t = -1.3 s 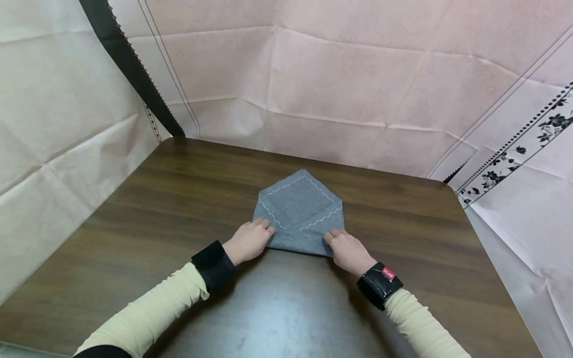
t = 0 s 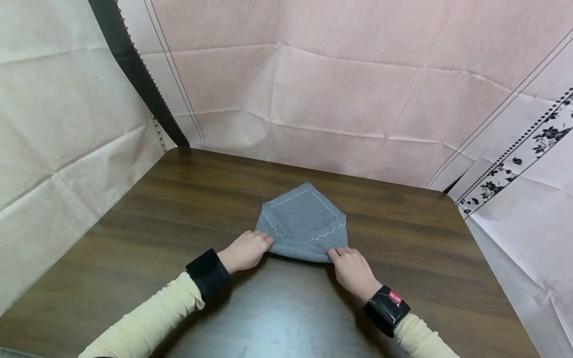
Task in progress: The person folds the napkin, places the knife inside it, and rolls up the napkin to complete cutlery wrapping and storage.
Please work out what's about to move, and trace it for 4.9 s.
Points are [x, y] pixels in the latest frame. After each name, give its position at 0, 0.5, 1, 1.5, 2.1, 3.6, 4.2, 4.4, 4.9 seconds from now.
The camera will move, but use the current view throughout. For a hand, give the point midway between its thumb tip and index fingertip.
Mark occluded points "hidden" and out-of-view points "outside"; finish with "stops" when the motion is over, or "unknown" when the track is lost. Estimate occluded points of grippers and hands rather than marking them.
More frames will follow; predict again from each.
gray cloth napkin: [303, 226] [304, 232] [304, 233] [306, 232] [305, 235] [305, 233] [306, 240] stops
left hand: [265, 248] [265, 243] [261, 235] [264, 247] [261, 244] [264, 229] [263, 244] [262, 244] [262, 230]
right hand: [333, 258] [340, 252] [347, 248] [344, 254] [345, 260] [346, 239] [347, 257] [349, 259] [352, 245]

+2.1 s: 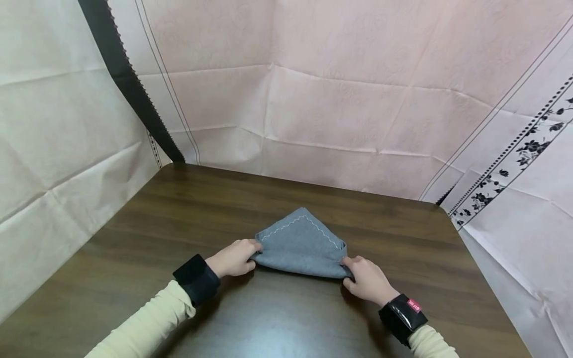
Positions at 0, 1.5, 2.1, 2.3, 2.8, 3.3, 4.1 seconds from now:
left hand: [257, 258] [260, 243] [258, 257] [258, 257] [257, 243] [266, 234] [275, 244]
right hand: [341, 272] [341, 251] [342, 269] [344, 271] [347, 257] [343, 243] [322, 251]

